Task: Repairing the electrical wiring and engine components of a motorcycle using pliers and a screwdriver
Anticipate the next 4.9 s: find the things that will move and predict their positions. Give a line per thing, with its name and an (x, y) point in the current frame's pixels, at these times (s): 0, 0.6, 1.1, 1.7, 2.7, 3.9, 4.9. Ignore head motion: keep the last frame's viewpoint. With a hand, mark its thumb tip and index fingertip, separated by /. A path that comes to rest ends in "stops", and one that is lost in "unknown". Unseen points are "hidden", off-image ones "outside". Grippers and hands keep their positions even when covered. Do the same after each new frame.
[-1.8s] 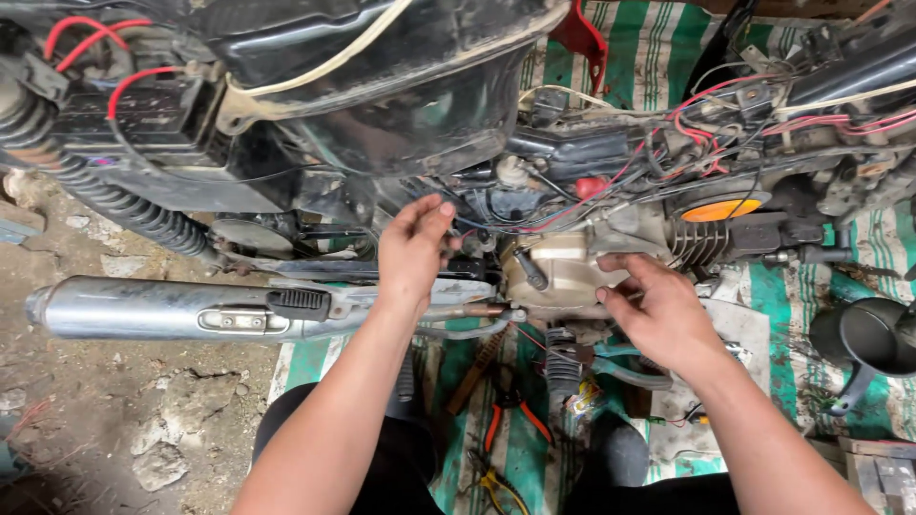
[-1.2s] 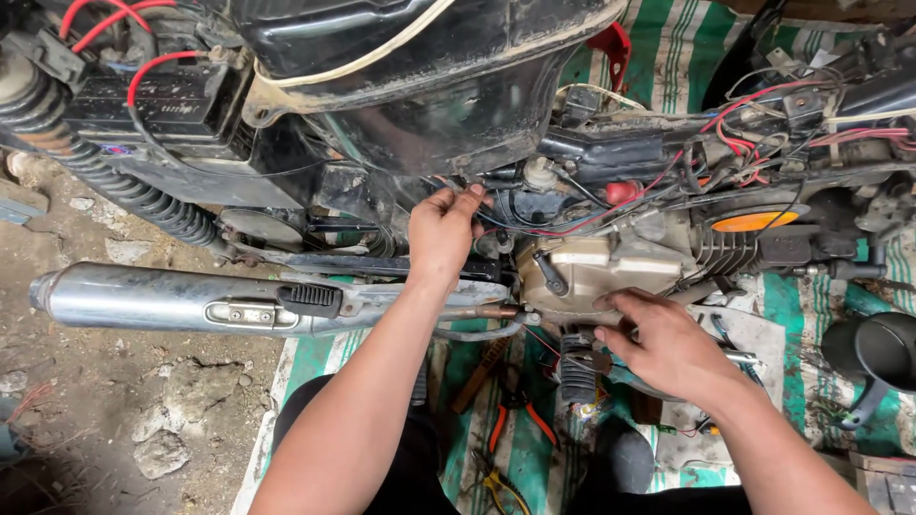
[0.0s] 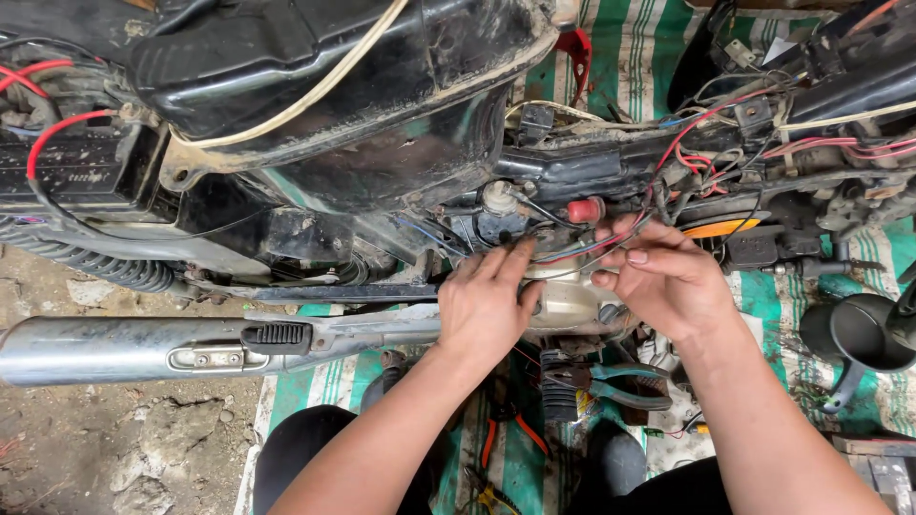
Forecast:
bunch of red, blue and black wires: (584, 249) (548, 249) (536, 225) (545, 206) (549, 155) (524, 164) (546, 149)
left hand: (537, 288)/(534, 244) (478, 265)/(477, 258) (465, 241)/(465, 233) (481, 233)/(476, 221) (493, 231)/(504, 212) (503, 221)/(495, 197) (545, 352)/(525, 351)
right hand: (638, 258)/(620, 220) (611, 261)/(595, 221) (553, 240)/(550, 237) (537, 242)/(520, 217) (584, 119)/(585, 122) (538, 155)/(543, 146) (617, 406)/(606, 350)

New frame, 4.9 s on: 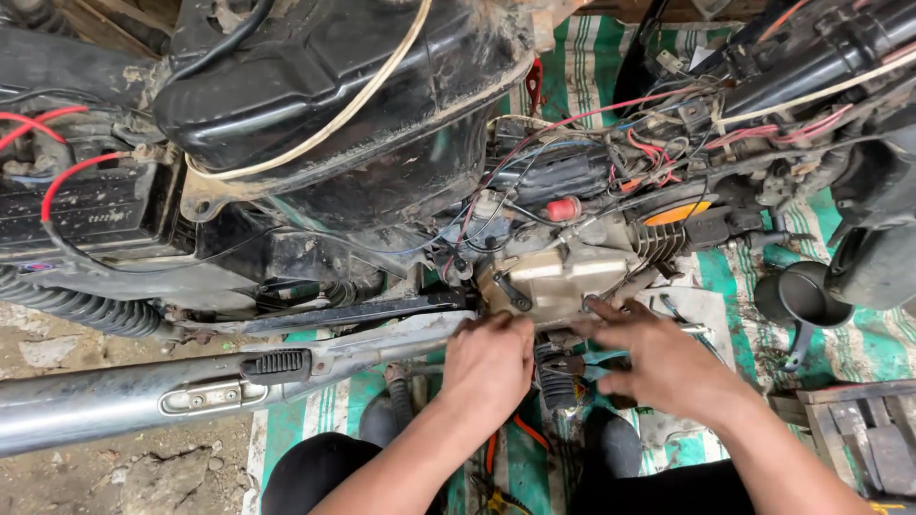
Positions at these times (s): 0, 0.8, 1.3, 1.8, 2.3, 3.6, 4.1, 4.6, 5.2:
left hand: (534, 341)/(516, 343) (529, 270)/(550, 213) (548, 302)/(556, 270) (547, 315)/(550, 294) (531, 303)/(520, 279) (534, 274)/(520, 235) (517, 266)/(508, 239) (504, 254)/(512, 234) (529, 245)/(537, 227)
right hand: (605, 380)/(588, 332) (571, 292)/(589, 218) (556, 303)/(570, 300) (575, 279)/(591, 215) (567, 301)/(567, 269) (571, 222)/(567, 197) (556, 239)/(560, 204) (555, 219)/(550, 215) (558, 198)/(556, 199)

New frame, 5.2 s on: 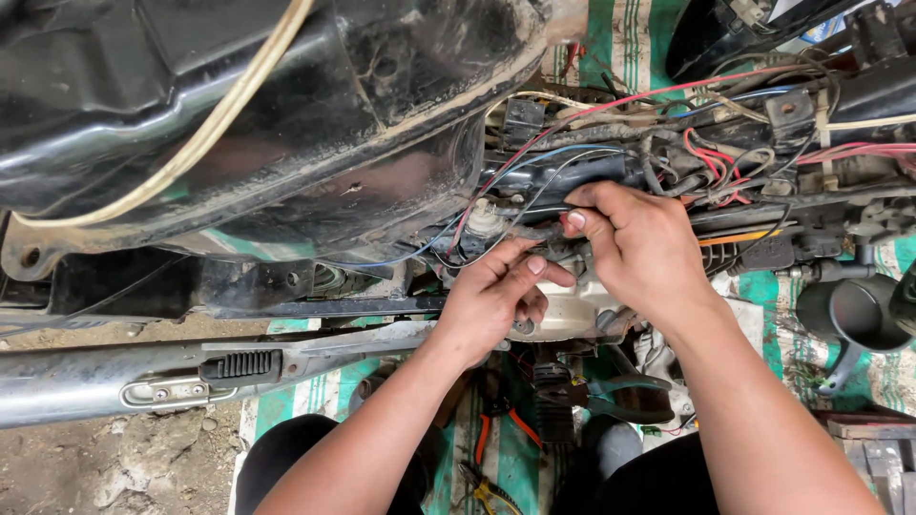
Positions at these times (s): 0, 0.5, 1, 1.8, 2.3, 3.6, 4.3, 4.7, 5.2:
orange-handled wire stripper pliers: (498, 413) (498, 413) (498, 413) (498, 413) (498, 413) (545, 505) (565, 447) outside outside
left hand: (535, 262)/(549, 236) (528, 258)/(531, 241) (472, 372)/(479, 353) (464, 505)/(457, 438) (451, 473)/(450, 416) (546, 253)/(572, 229) (575, 226)/(565, 203) (575, 224)/(547, 212) (557, 236)/(555, 217)
right hand: (577, 213)/(574, 213) (583, 245)/(589, 213) (524, 426)/(503, 388) (579, 489)/(569, 477) (499, 447)/(523, 421) outside/(566, 467) (568, 484)/(580, 407) outside/(548, 487) (532, 511)/(527, 477)

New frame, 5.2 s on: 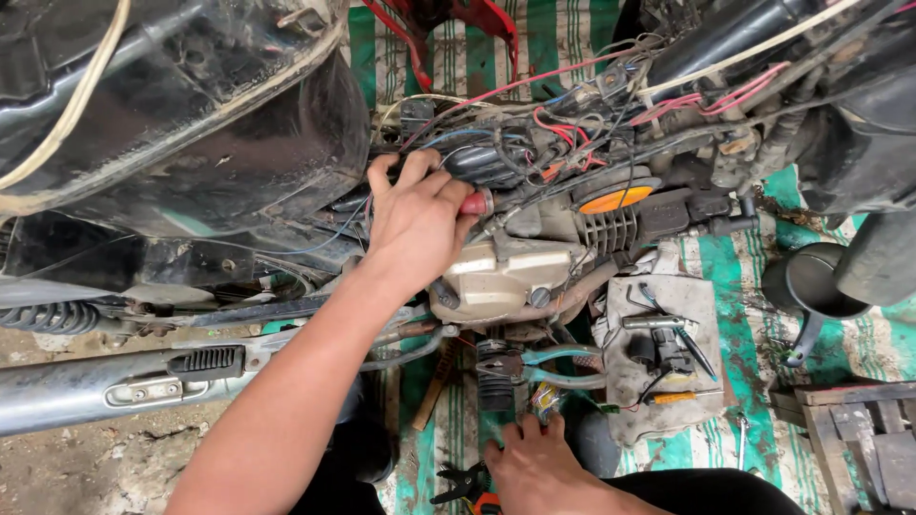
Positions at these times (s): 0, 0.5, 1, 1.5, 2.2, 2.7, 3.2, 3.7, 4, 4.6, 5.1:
orange-handled wire stripper pliers: (482, 498) (476, 488) hidden hidden (484, 469) (484, 481) (494, 441) (508, 322) (511, 303) (498, 288) (506, 273)
left hand: (469, 216)/(464, 199) (473, 215)/(467, 193) (487, 224)/(477, 186) (483, 224)/(483, 189) (489, 229)/(491, 198) (468, 214)/(471, 166) (394, 288)/(385, 251) (413, 247)/(413, 224) (450, 210)/(456, 198) (474, 194)/(463, 185) (446, 244)/(448, 239)
right hand: (505, 482)/(500, 452) (510, 469)/(508, 456) (501, 470)/(499, 460) (506, 473)/(496, 462) (507, 464)/(503, 458) (513, 475)/(506, 450) (532, 472)/(525, 434) (518, 377)/(510, 346) (512, 347)/(507, 324) (502, 332)/(500, 330) (513, 319)/(511, 315)

